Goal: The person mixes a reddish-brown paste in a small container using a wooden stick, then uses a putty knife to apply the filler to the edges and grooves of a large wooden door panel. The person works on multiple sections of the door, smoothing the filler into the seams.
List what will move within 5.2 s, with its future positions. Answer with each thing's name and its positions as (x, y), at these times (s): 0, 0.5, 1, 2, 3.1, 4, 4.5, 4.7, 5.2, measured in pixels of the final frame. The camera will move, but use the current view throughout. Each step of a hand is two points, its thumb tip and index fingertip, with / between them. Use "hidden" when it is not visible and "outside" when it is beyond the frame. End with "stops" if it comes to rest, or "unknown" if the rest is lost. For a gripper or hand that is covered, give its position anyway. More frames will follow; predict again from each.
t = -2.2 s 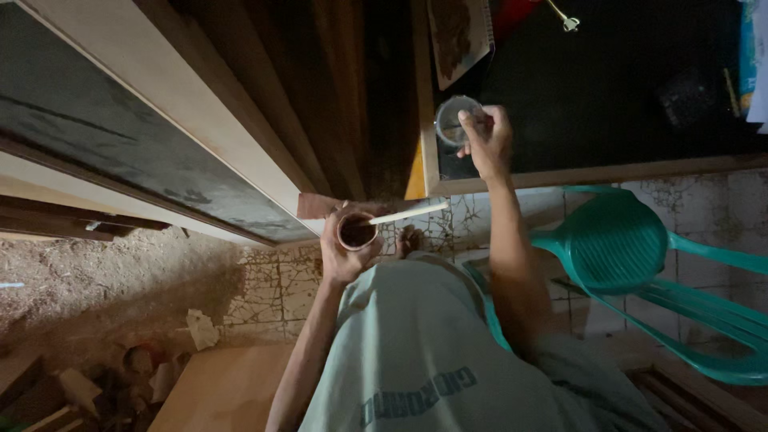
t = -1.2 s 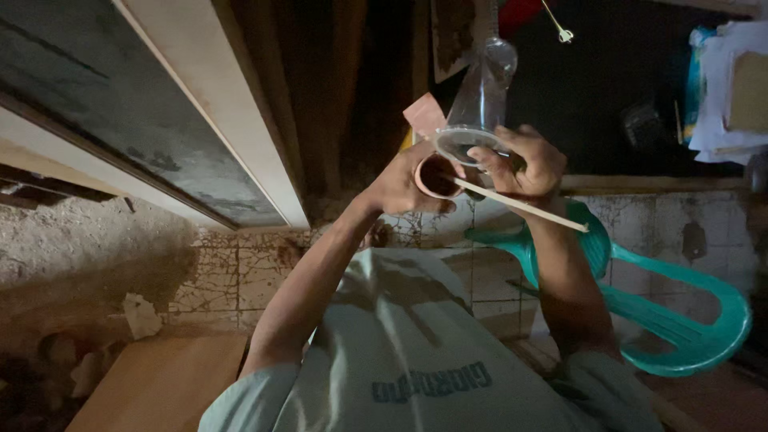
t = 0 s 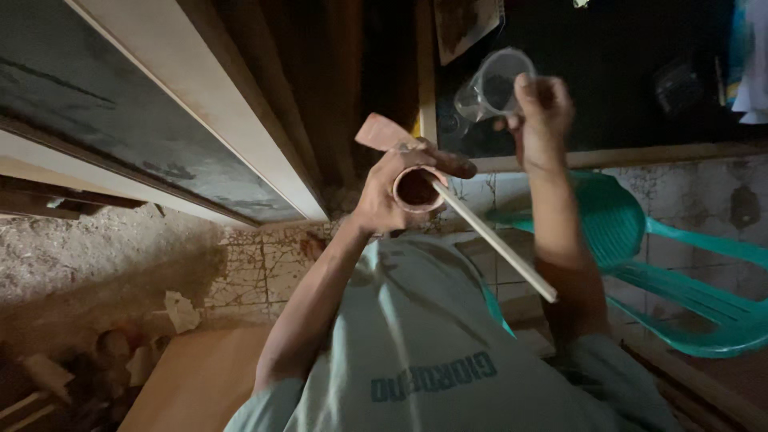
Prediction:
small round paste container: (418, 192) (377, 206) (345, 245) (48, 429) outside outside outside outside outside
wooden stirring stick: (488, 236) (440, 227) (410, 240) (48, 384) outside outside outside outside outside
wooden-handled putty knife: (412, 148) (366, 170) (323, 219) outside outside outside outside outside outside
clear plastic cup: (493, 88) (478, 94) (478, 95) hidden hidden hidden hidden hidden hidden
left hand: (438, 214)/(432, 165) (401, 213)/(380, 176) (372, 246)/(349, 224) (60, 401)/(21, 425) outside outside outside outside outside
right hand: (522, 80)/(525, 86) (498, 83)/(495, 89) (493, 88)/(494, 89) outside outside outside outside outside outside

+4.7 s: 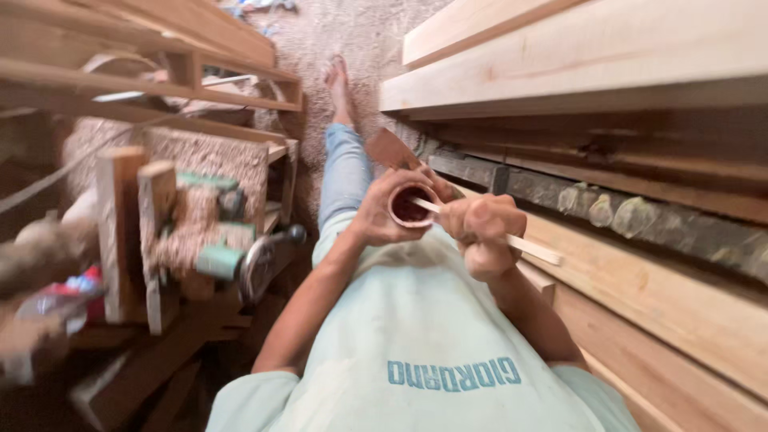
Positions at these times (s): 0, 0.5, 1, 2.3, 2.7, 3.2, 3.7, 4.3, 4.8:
small round paste container: (413, 206) outside outside outside outside outside outside outside outside
wooden stirring stick: (486, 230) outside outside outside hidden hidden hidden hidden hidden
wooden-handled putty knife: (410, 164) outside outside outside outside outside outside outside outside
left hand: (429, 227)/(429, 187) (360, 16)/outside outside outside outside outside outside outside outside
right hand: (481, 216)/(484, 241) outside outside outside unknown

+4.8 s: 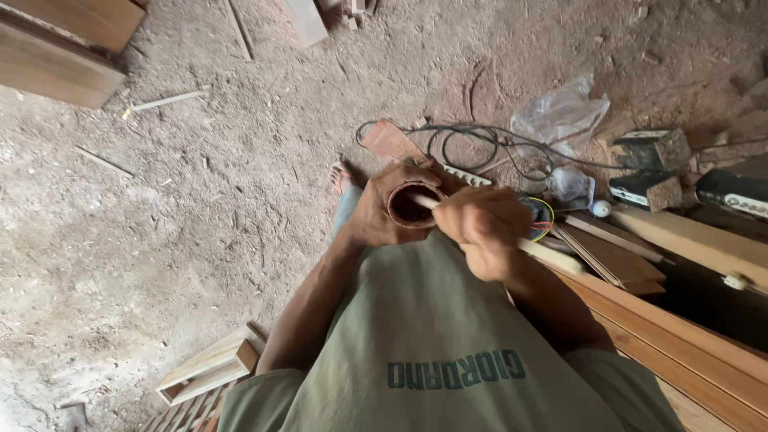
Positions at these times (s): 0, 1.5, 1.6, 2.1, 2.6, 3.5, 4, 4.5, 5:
small round paste container: (415, 205) (424, 206) (422, 200) (423, 205) (422, 206) (424, 199) (441, 214) (439, 193) (448, 195)
wooden stirring stick: (496, 233) (493, 232) (485, 234) (489, 238) (490, 246) (503, 239) (520, 220) (530, 218) (537, 260)
wooden-handled putty knife: (408, 154) (421, 160) (418, 155) (423, 157) (425, 161) (428, 154) (441, 172) (440, 149) (455, 154)
left hand: (432, 228)/(434, 182) (440, 230)/(443, 183) (442, 225)/(441, 179) (441, 229)/(447, 185) (436, 229)/(444, 187) (442, 226)/(446, 180) (455, 229)/(463, 193) (456, 208)/(460, 165) (468, 216)/(471, 172)
right hand: (489, 220)/(494, 242) (478, 214)/(483, 240) (461, 208)/(473, 233) (473, 219)/(485, 244) (493, 230)/(487, 253) (517, 222)/(499, 249) (508, 182)/(512, 224) (570, 192)/(540, 223) (548, 237)/(527, 265)

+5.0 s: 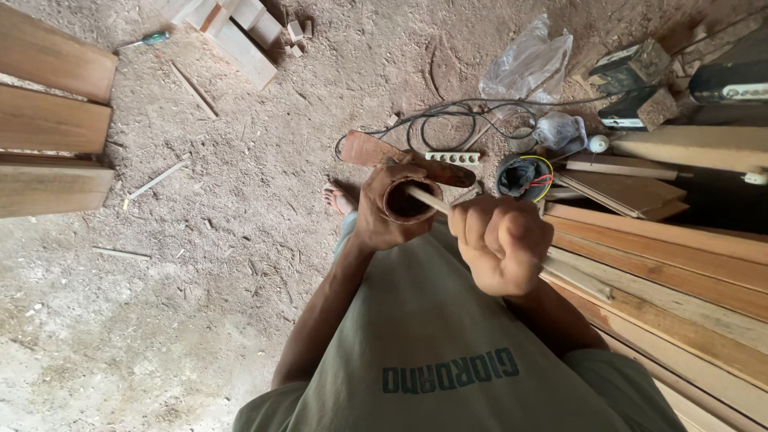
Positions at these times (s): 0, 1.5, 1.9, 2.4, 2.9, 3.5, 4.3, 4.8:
small round paste container: (410, 200) (404, 216) (401, 209) (403, 207) (409, 210) (411, 212) (413, 215) (409, 224)
wooden stirring stick: (506, 242) (459, 250) (458, 239) (464, 244) (477, 248) (475, 256) (472, 255) (467, 251)
wooden-handled putty knife: (404, 160) (394, 175) (394, 167) (393, 164) (399, 166) (401, 168) (406, 171) (398, 180)
left hand: (438, 214)/(423, 173) (429, 235)/(416, 190) (421, 228)/(415, 185) (423, 225)/(415, 182) (428, 229)/(423, 192) (429, 230)/(422, 185) (432, 237)/(428, 189) (428, 242)/(425, 199)
right hand: (506, 219)/(501, 248) (433, 235)/(451, 249) (443, 222)/(462, 241) (459, 228)/(474, 247) (454, 236)/(470, 252) (445, 248)/(469, 260) (456, 248)/(471, 258) (438, 235)/(456, 254)

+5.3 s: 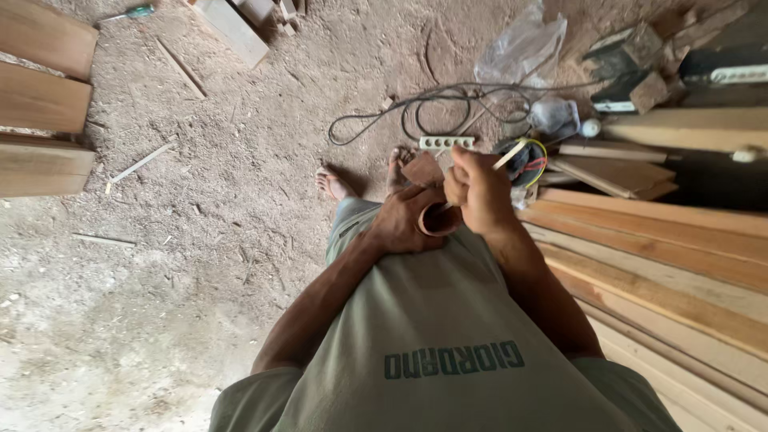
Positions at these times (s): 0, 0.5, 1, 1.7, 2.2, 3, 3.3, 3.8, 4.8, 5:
small round paste container: (437, 220) (431, 221) (428, 217) (431, 217) (429, 221) (429, 221) (429, 221) (428, 199) (453, 168) (452, 157)
wooden stirring stick: (482, 178) (502, 207) (500, 251) (497, 241) (492, 240) (451, 229) (495, 202) (586, 158) (472, 141) (440, 123)
wooden-handled putty knife: (431, 179) (432, 184) (432, 179) (438, 179) (441, 182) (434, 183) (436, 179) (434, 164) (475, 136) (458, 114)
left hand: (442, 239)/(444, 198) (437, 245)/(449, 206) (437, 241)/(448, 198) (435, 246)/(453, 204) (432, 249)/(451, 207) (440, 244)/(456, 206) (434, 248)/(447, 212) (440, 225)/(446, 177) (460, 205)/(473, 145) (479, 187)/(488, 130)
right hand: (460, 146)/(477, 179) (512, 170)/(510, 200) (494, 243)/(495, 268) (467, 228)/(485, 243) (483, 239)/(495, 248) (424, 248)/(457, 240) (462, 217)/(491, 216) (602, 146)/(587, 168) (494, 167)/(477, 138) (534, 118)/(512, 96)

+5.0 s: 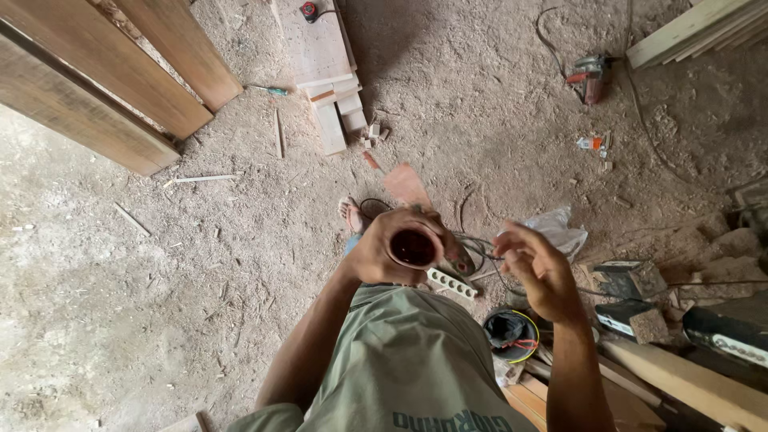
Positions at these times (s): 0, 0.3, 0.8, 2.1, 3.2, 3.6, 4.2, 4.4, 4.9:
small round paste container: (413, 247) (426, 220) (378, 150) (385, 80) (400, 150) (401, 168) (433, 165) hidden hidden
wooden stirring stick: (414, 217) (421, 175) (362, 113) (358, 55) (394, 132) (393, 146) (420, 136) (402, 123) (358, 118)
wooden-handled putty knife: (430, 217) (441, 183) (415, 152) (406, 108) (432, 139) (415, 160) (465, 177) (454, 167) (412, 147)
left hand: (427, 284)/(447, 238) (427, 250)/(454, 204) (387, 165)/(392, 132) (403, 79)/(396, 59) (411, 176)/(412, 138) (414, 175)/(408, 147) (439, 162)/(437, 144) (417, 139)/(417, 128) (392, 133)/(378, 116)
right hand: (499, 259)/(487, 236) (461, 219)/(456, 214) (431, 177)/(431, 150) (409, 106)/(406, 115) (453, 145)/(439, 132) (427, 166)/(419, 148) (468, 175)/(464, 176) (441, 163)/(441, 167) (384, 145)/(388, 152)

